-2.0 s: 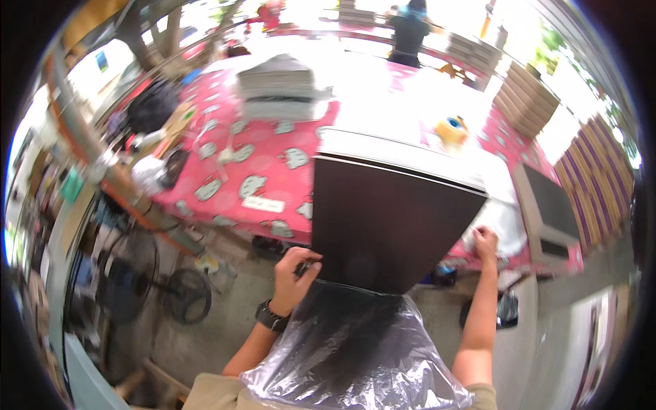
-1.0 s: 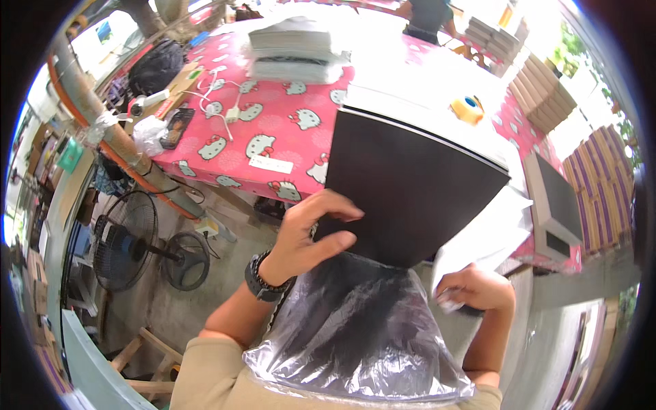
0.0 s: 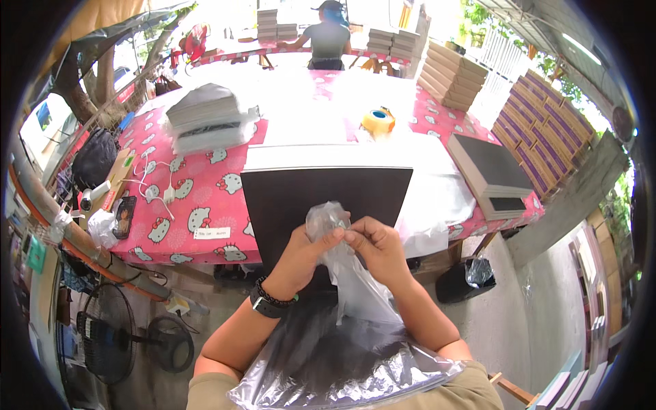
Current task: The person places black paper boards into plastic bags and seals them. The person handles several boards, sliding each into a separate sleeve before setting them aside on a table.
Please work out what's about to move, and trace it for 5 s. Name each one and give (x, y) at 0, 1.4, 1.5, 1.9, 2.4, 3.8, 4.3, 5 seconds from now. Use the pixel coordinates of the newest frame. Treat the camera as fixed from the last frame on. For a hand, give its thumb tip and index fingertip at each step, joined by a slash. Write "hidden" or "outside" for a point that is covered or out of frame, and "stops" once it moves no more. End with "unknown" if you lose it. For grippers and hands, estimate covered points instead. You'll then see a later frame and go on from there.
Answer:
black and white paper board: (326, 203) (326, 203) (326, 203) (326, 203) (326, 203) (326, 203) (326, 254) (336, 275)
clear plastic bag: (359, 287) (338, 279) (355, 268) (428, 247) (342, 277) (294, 293) (323, 234) (338, 250)
clear plastic bag: (351, 282) (327, 278) (317, 275) (225, 284) (222, 222) (244, 320) (243, 280) (235, 273)
left hand: (337, 229)/(340, 226) (312, 250)/(313, 241) (289, 246)/(293, 237) (129, 290)/(127, 284) (299, 296)/(311, 285) (185, 254)/(218, 235) (220, 239)/(219, 201) (229, 219)/(222, 214)
right hand: (346, 235)/(349, 238) (353, 246)/(345, 247) (395, 234)/(384, 238) (528, 228)/(519, 231) (343, 299)/(343, 287) (398, 314)/(379, 303) (416, 228)/(413, 208) (425, 232)/(414, 221)

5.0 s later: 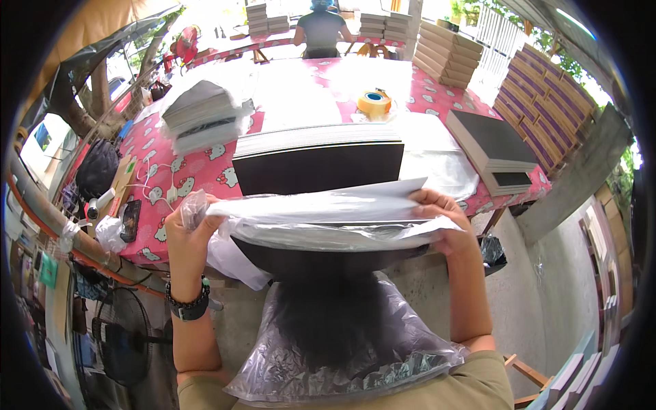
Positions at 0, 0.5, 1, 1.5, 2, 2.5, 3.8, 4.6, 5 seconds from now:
black and white paper board: (328, 256) (324, 260) (339, 334) (336, 337) (336, 337) (336, 337) (336, 337) hidden hidden
black and white paper board: (333, 200) (314, 203) (314, 203) (314, 203) (314, 203) (314, 203) (321, 218) (339, 342) (344, 346)
clear plastic bag: (328, 231) (327, 254) (341, 339) (339, 340) (339, 340) (339, 340) (339, 340) hidden hidden
clear plastic bag: (231, 261) (209, 232) (215, 263) (238, 245) (317, 243) (328, 267) (323, 201) (346, 347) (347, 364)
left hand: (221, 209)/(215, 205) (239, 256)/(243, 258) (273, 278)/(269, 279) (298, 205)/(314, 172) (289, 201)/(309, 214) (333, 285)/(328, 261) (217, 187)/(224, 179) (277, 281)/(274, 288) (270, 282)/(270, 292)
right hand: (421, 208)/(409, 198) (420, 241)/(409, 228) (393, 265)/(394, 264) (312, 229)/(312, 221) (331, 203)/(335, 205) (330, 242)/(334, 244) (418, 170)/(413, 168) (397, 265)/(388, 267) (390, 275)/(390, 279)

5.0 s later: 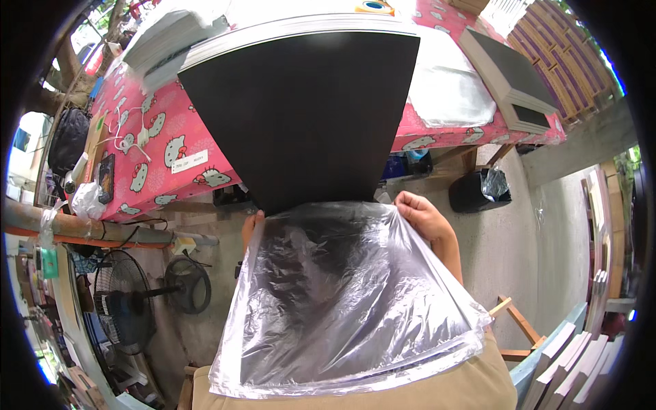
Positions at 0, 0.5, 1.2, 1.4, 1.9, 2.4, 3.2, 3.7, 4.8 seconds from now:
clear plastic bag: (346, 302) (345, 305) (357, 294) stops
clear plastic bag: hidden hidden hidden hidden hidden (457, 59) (443, 76) (436, 74) (461, 124)
left hand: (260, 212)/(261, 223) (260, 211)/(255, 215) (410, 195)/(404, 179) (406, 192)/(403, 171) (421, 183)/(423, 150) (381, 227)/(399, 191) (280, 212)/(286, 206) (279, 215)/(285, 208) (280, 216)/(284, 212)
right hand: (396, 205)/(396, 210) (383, 180)/(384, 180) (304, 230)/(250, 166) (302, 229)/(234, 179) (292, 219)/(252, 147) (344, 192)/(326, 142) (433, 98)/(432, 102) (439, 92)/(445, 97) (411, 159)/(408, 156)

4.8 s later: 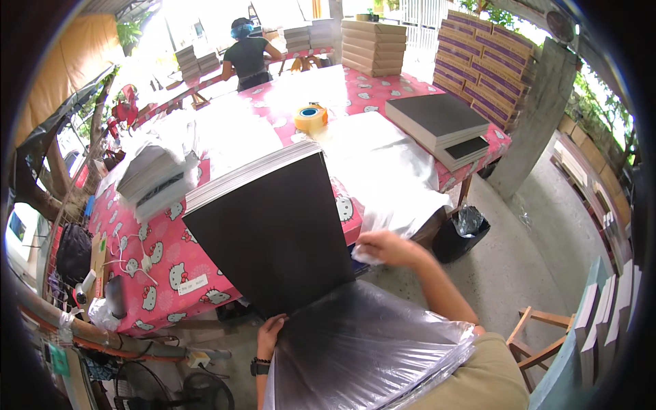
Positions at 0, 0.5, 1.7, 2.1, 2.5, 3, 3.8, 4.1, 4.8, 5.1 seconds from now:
clear plastic bag: (395, 200) (358, 257) (291, 283) (289, 280) (290, 284) (288, 287) (310, 254) (266, 336) (279, 314) (253, 326)
clear plastic bag: (395, 200) (365, 255) (298, 281) (295, 280) (297, 283) (297, 285) (176, 329) hidden hidden hidden
left hand: (280, 320)/(283, 316) (269, 311)/(247, 279) (249, 248)/(259, 248) (249, 247)/(259, 246) (258, 252)/(254, 236) (263, 263)/(257, 237) (270, 301)/(251, 277) (188, 305)/(197, 308) (194, 334)/(207, 332) (180, 329)/(188, 305)
right hand: (368, 243)/(366, 241) (320, 266)/(325, 268) (277, 240)/(282, 241) (277, 244)/(282, 242) (280, 254)/(286, 250) (277, 250)/(280, 251) (269, 277)/(266, 273) (348, 332)/(333, 329) (382, 303)/(353, 308) (371, 288)/(340, 290)

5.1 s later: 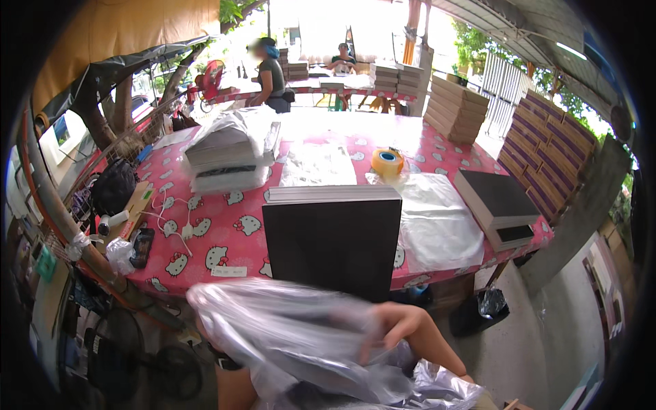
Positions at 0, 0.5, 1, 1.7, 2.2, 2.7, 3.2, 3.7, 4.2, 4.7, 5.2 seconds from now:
black and white paper board: (331, 254) (329, 276) (338, 307) (334, 304) (331, 379) (339, 383) (351, 387) stops
clear plastic bag: (297, 333) (325, 251) (374, 331) (335, 303) (335, 383) (343, 386) (354, 390) stops
clear plastic bag: hidden (255, 302) (265, 308) (243, 320) (246, 328) (249, 337) (253, 347) (355, 314) (327, 312) (341, 342) (369, 319)
left hand: (209, 310)/(226, 291) (256, 221)/(254, 198) (239, 256)/(237, 240) (259, 328)/(262, 333) (276, 334)/(272, 343) (284, 342)/(282, 346) (233, 307)/(233, 293) (335, 271)/(340, 256) (304, 273)/(315, 282) (312, 330)/(323, 318) (229, 334)/(259, 329)
right hand: (410, 331)/(383, 325) (400, 218)/(400, 197) (423, 246)/(422, 236) (403, 316)/(397, 312) (379, 327)/(383, 326) (382, 329)/(380, 330) (404, 297)/(405, 296) (343, 273)/(345, 270) (372, 255)/(364, 267) (348, 332)/(347, 329) (439, 282)/(408, 302)

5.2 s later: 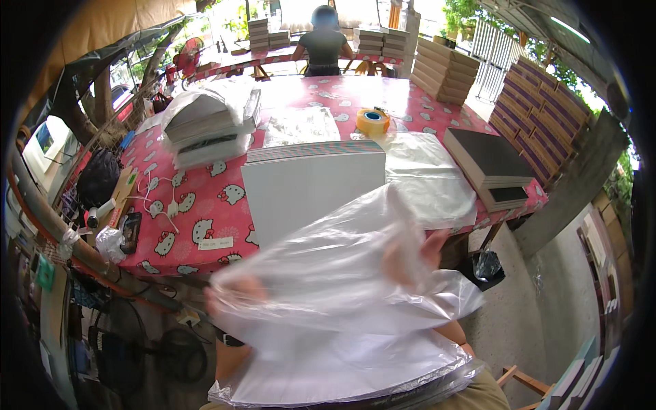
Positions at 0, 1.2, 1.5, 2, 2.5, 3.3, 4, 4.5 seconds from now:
black and white paper board: (316, 205) (312, 240) (327, 339) (344, 359) (338, 352) stops
clear plastic bag: (343, 272) (312, 225) (327, 339) (345, 362) stops
clear plastic bag: (428, 179) (428, 179) (428, 179) (428, 179) (428, 179) (431, 182) (360, 264) (345, 265)
left hand: (214, 306)/(242, 297) (237, 250)/(251, 251) (262, 307)/(265, 311) (267, 303)/(270, 309) (261, 303)/(256, 301) (221, 293)/(216, 286) (322, 247)/(318, 244) (316, 235)/(323, 230)
right hand: (425, 239)/(394, 260) (395, 235)/(390, 229) (386, 289)/(383, 288) (384, 299)/(385, 302) (380, 272)/(382, 269) (429, 212)/(427, 211) (333, 230)/(333, 231) (330, 234)/(334, 236)

